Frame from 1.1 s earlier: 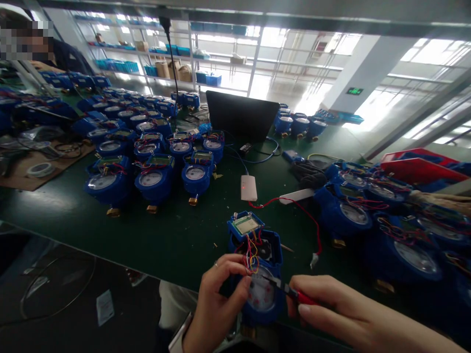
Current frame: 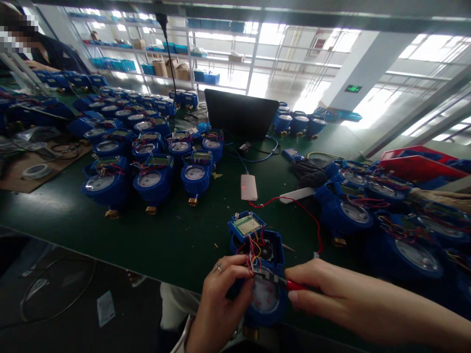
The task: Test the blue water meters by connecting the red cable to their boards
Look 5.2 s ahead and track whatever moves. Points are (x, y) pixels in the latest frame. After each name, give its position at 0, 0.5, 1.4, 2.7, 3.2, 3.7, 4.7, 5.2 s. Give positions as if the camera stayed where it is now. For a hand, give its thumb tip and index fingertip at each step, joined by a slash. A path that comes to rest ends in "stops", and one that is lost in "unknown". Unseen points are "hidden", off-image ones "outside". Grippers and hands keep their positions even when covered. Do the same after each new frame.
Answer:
red-handled cutting pliers: (287, 282) (288, 282) (315, 276) stops
red test cable with connector: (299, 204) (299, 204) (302, 207) (317, 190) (323, 193) (316, 192) (305, 182) (302, 179)
left hand: (247, 278)/(254, 280) (246, 280)/(255, 282) (246, 225)/(229, 205) (260, 266)/(265, 229) (256, 267)/(264, 230) (257, 258)/(260, 227) (261, 260)/(264, 229) (262, 262)/(264, 229)

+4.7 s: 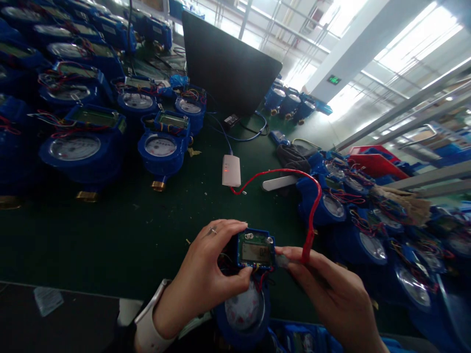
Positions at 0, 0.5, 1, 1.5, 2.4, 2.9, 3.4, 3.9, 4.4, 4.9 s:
red test cable with connector: (305, 175) (302, 171) (297, 167) (297, 166) (300, 171) (298, 169) (293, 167) (294, 166) (306, 175) (303, 173)
right hand: (289, 264)/(280, 254) (286, 260)/(277, 249) (285, 258)/(274, 249) (285, 257)/(276, 249) (288, 258)/(281, 252) (286, 258)/(277, 250) (282, 258)/(272, 251) (281, 258)/(273, 251) (287, 261)/(280, 253) (283, 261)/(277, 252)

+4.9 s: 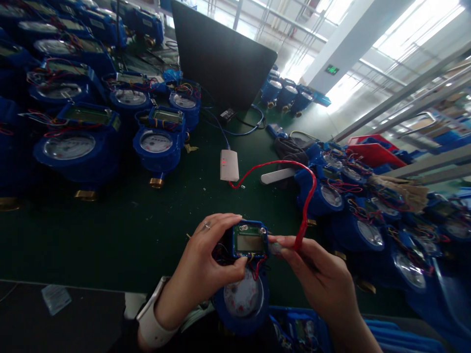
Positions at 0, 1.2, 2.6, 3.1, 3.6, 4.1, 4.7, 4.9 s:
red test cable with connector: (299, 164) (292, 158) (290, 157) (281, 154) stops
right hand: (281, 250)/(275, 242) (280, 246)/(272, 239) (281, 247)/(272, 240) (277, 249)/(266, 240) stops

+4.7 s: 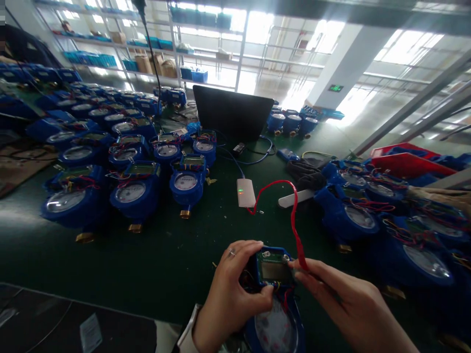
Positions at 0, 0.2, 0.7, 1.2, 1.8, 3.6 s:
blue water meter with wired display board: (274, 303) (273, 302) (271, 300) (271, 299) (270, 298) (262, 292)
red test cable with connector: (291, 184) (291, 184) (292, 185) (292, 185) (293, 186) (317, 198)
left hand: (263, 286)/(266, 246) (261, 286)/(266, 247) (259, 287)/(264, 246) (259, 284)/(263, 246) (258, 283)/(263, 245) (266, 315)/(233, 256)
right hand: (301, 275)/(289, 264) (301, 277)/(289, 265) (298, 274)/(287, 262) (298, 273)/(284, 264) (298, 270)/(283, 263) (291, 241)/(267, 249)

